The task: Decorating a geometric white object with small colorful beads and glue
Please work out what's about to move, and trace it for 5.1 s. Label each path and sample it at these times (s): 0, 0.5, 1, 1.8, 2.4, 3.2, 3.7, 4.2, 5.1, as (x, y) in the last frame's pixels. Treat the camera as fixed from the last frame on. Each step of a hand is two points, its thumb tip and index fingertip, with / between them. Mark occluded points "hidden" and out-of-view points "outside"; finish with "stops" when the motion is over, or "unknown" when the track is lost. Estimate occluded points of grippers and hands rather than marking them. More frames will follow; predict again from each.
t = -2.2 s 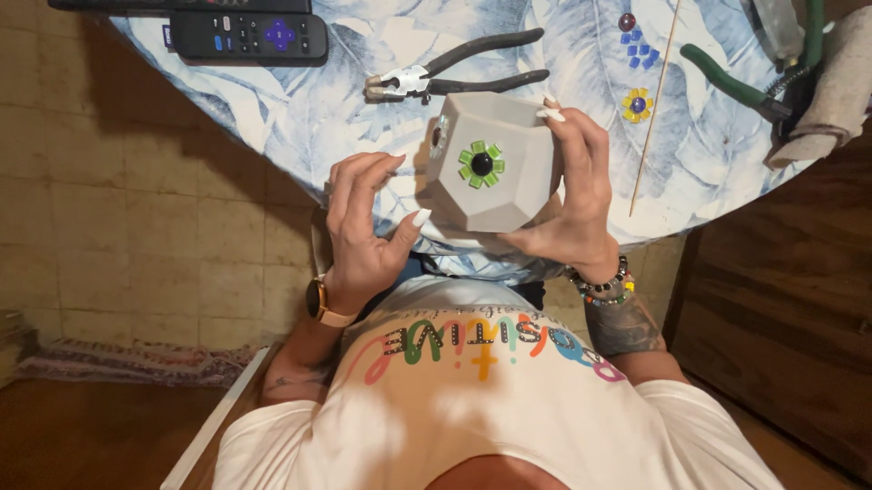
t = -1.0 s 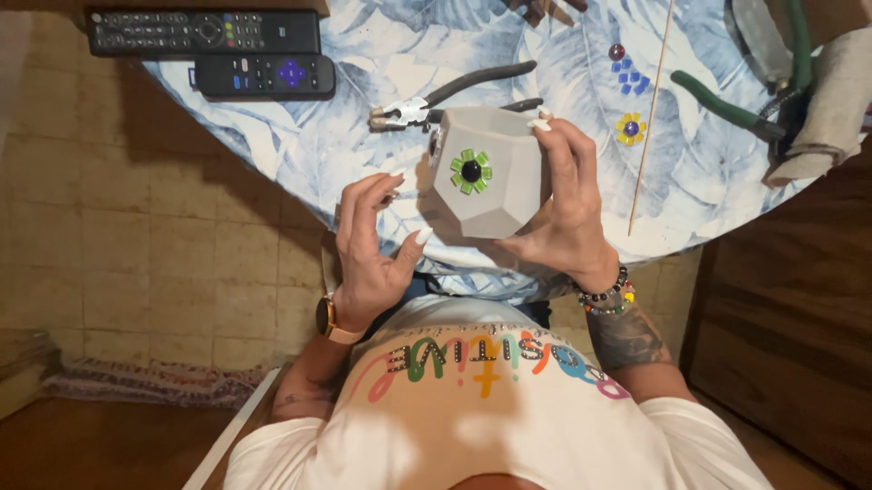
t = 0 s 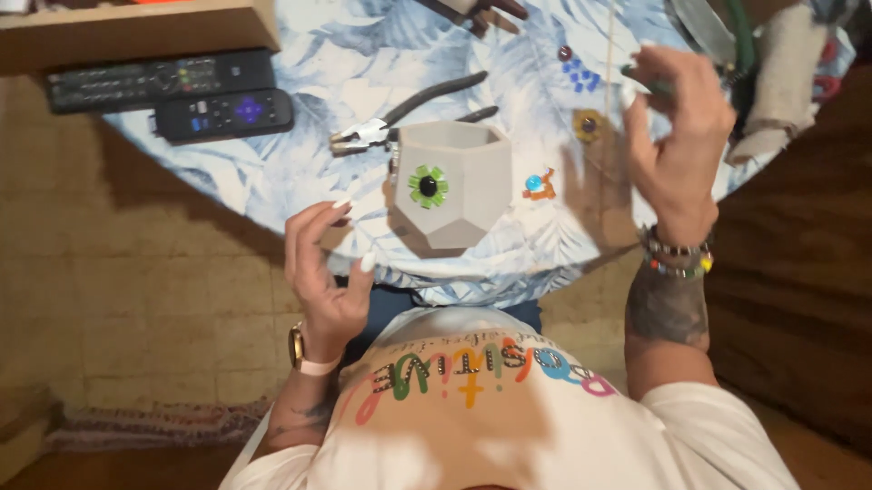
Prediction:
purple glass gem: (589, 124) (589, 129) (587, 127) (501, 334) (454, 308) (377, 50) (398, 43) (387, 46) (386, 38)
white glue bottle with brown nozzle: (466, 7) (466, 7) (466, 7) (466, 7) (466, 7) outside outside outside outside
left hand: (359, 254)/(345, 208) (388, 276)/(378, 238) (389, 287)/(382, 247) (501, 343)/(515, 305) (461, 317)/(458, 293) (381, 63)/(379, 40) (407, 49)/(399, 36) (400, 55)/(382, 34) (394, 48)/(378, 24)
right hand: (643, 90)/(641, 49) (599, 129)/(598, 121) (594, 132)/(598, 125) (515, 342)/(517, 331) (578, 148)/(567, 126) unknown

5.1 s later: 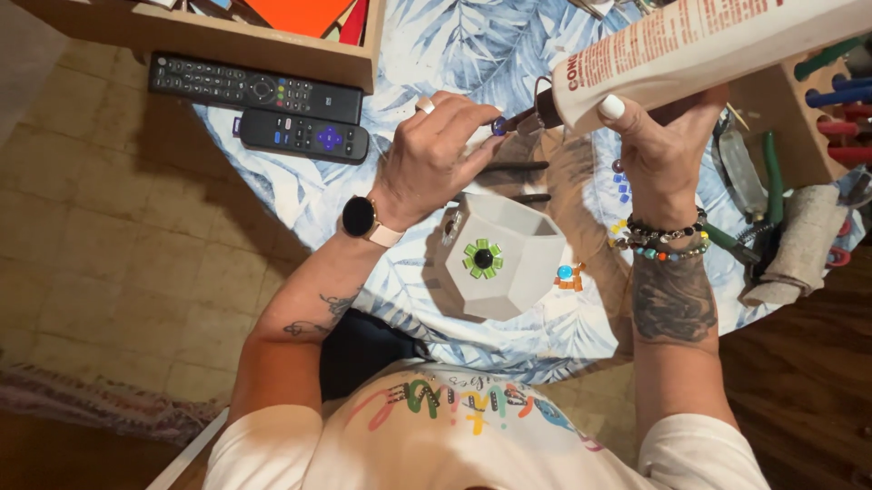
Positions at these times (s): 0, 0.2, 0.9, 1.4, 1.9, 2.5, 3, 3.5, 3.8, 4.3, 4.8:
purple glass gem: (499, 127) (497, 126) (497, 129) (498, 130) (498, 129) (497, 130) (497, 130) (499, 129) (499, 125) (520, 168) (562, 409)
white glue bottle with brown nozzle: (695, 52) (690, 51) (686, 56) (693, 59) (687, 63) (685, 65) (685, 61) (628, 52) (560, 66) (572, 138) (572, 138)
left hand: (497, 133)/(494, 112) (495, 134)/(492, 113) (497, 134)/(492, 116) (500, 134)/(492, 118) (498, 132)/(493, 116) (496, 132)/(492, 117) (494, 131)/(494, 117) (504, 133)/(495, 118) (504, 130)/(497, 115) (529, 182)/(522, 155) (558, 421)/(569, 391)
right hand: (615, 102)/(688, 42) (605, 99)/(677, 37) (603, 110)/(688, 49) (601, 111)/(699, 46) (598, 115)/(693, 53) (600, 113)/(702, 52) (606, 106)/(695, 51) (617, 56)/(633, 30) (553, 97)/(574, 54) (581, 91)/(614, 53) (550, 400)/(599, 425)

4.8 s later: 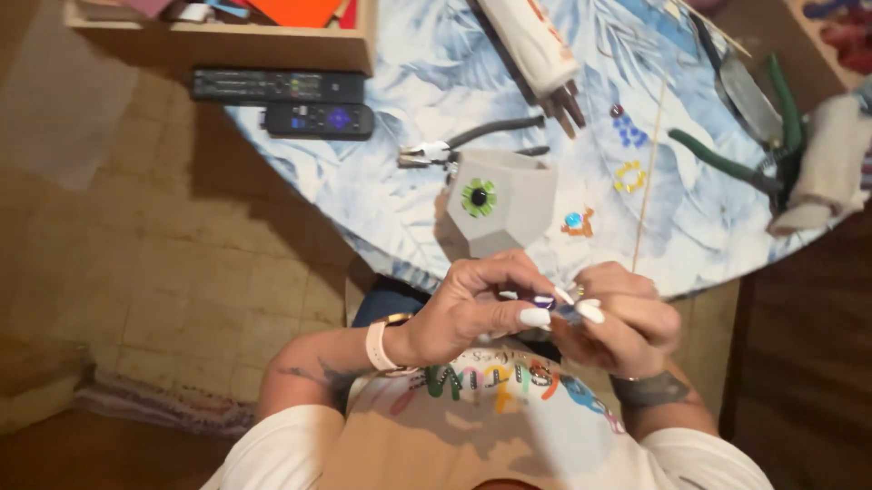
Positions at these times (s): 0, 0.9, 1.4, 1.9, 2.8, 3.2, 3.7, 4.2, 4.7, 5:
white geometric pot: (501, 201) (501, 201) (501, 201) (501, 201) (501, 201) (490, 195) (486, 199) stops
purple glass gem: (544, 302) (561, 286) (537, 203) (535, 200) (534, 201) (532, 200) (537, 200) (541, 199) (551, 199) (554, 199)
left hand: (538, 311)/(550, 288) (544, 303)/(564, 279) (475, 291)/(475, 265) (471, 270)/(471, 256) (482, 263)/(476, 242) (491, 255)/(429, 202) (490, 255)/(431, 205) (490, 255)/(434, 207) stops
right hand: (543, 309)/(582, 316) (561, 282)/(572, 273) (531, 209)/(545, 190) (531, 208)/(547, 185) (526, 208)/(542, 185) (525, 213)/(549, 178) (544, 226)/(547, 206) (546, 224)/(546, 201) (556, 219)/(556, 198) (560, 216)/(559, 198)

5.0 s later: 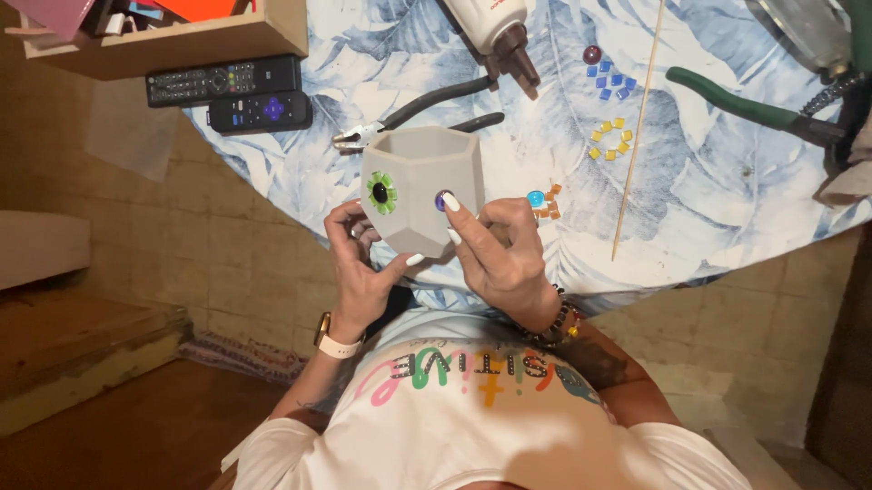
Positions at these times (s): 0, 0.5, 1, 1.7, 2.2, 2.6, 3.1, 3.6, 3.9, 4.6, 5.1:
left hand: (418, 253)/(361, 209) (418, 253)/(354, 197) (416, 253)/(355, 198) (414, 252)/(365, 189) (415, 252)/(373, 197) stops
right hand: (457, 219)/(446, 200) (445, 225)/(435, 204) (448, 231)/(439, 202) stops

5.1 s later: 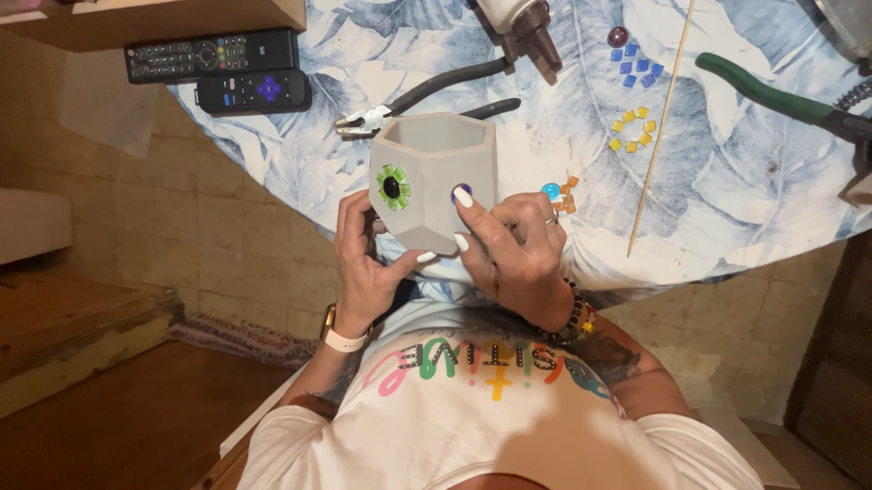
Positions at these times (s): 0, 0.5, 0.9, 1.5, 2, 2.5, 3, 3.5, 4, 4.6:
purple glass gem: (461, 193) (460, 192) (460, 194) (459, 195) (459, 195) (454, 200) (452, 203) (446, 204) stops
right hand: (463, 234)/(458, 196) (459, 239)/(457, 197) (462, 239)/(456, 198) (506, 224)/(545, 172) (499, 236)/(482, 212) (485, 285)/(492, 257) (459, 272)/(474, 255) (447, 266)/(466, 254) (444, 261)/(465, 255) (434, 262)/(460, 256)

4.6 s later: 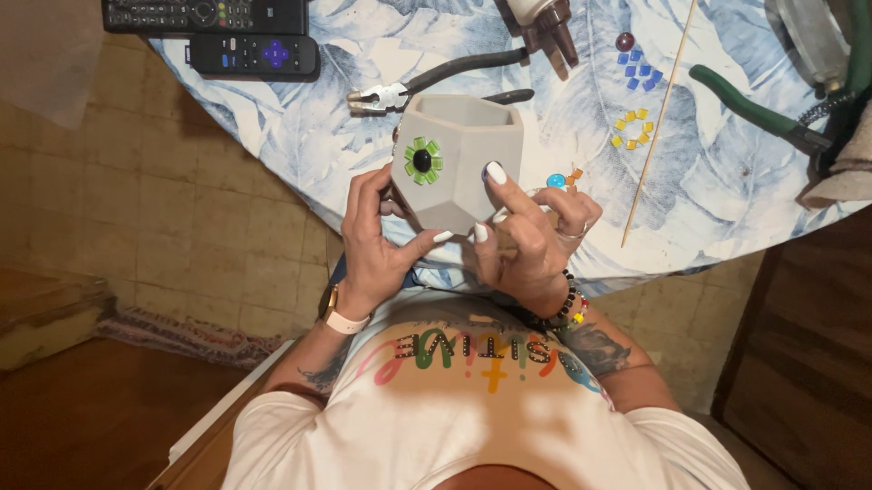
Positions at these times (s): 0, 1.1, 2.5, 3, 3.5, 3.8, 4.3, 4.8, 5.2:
white geometric pot: (456, 162) (457, 162) (455, 163) (474, 171) (474, 186) (464, 199) (452, 201) (439, 188) (438, 171)
purple glass gem: (490, 170) (490, 171) (423, 185) stops
left hand: (446, 231)/(394, 166) (446, 232)/(393, 164) (431, 230)/(388, 164) (418, 256)/(392, 187) (346, 226)/(378, 157) (364, 163)/(434, 147) (374, 152)/(440, 150) (334, 188)/(387, 134) (308, 232)/(335, 144)
right hand: (475, 229)/(498, 225) (472, 224)/(498, 224) (463, 224)/(525, 105) (469, 248)/(535, 110) (473, 266)/(539, 125) (467, 266)/(519, 135) (446, 271)/(501, 141) (440, 247)/(500, 132) (445, 222)/(495, 123)

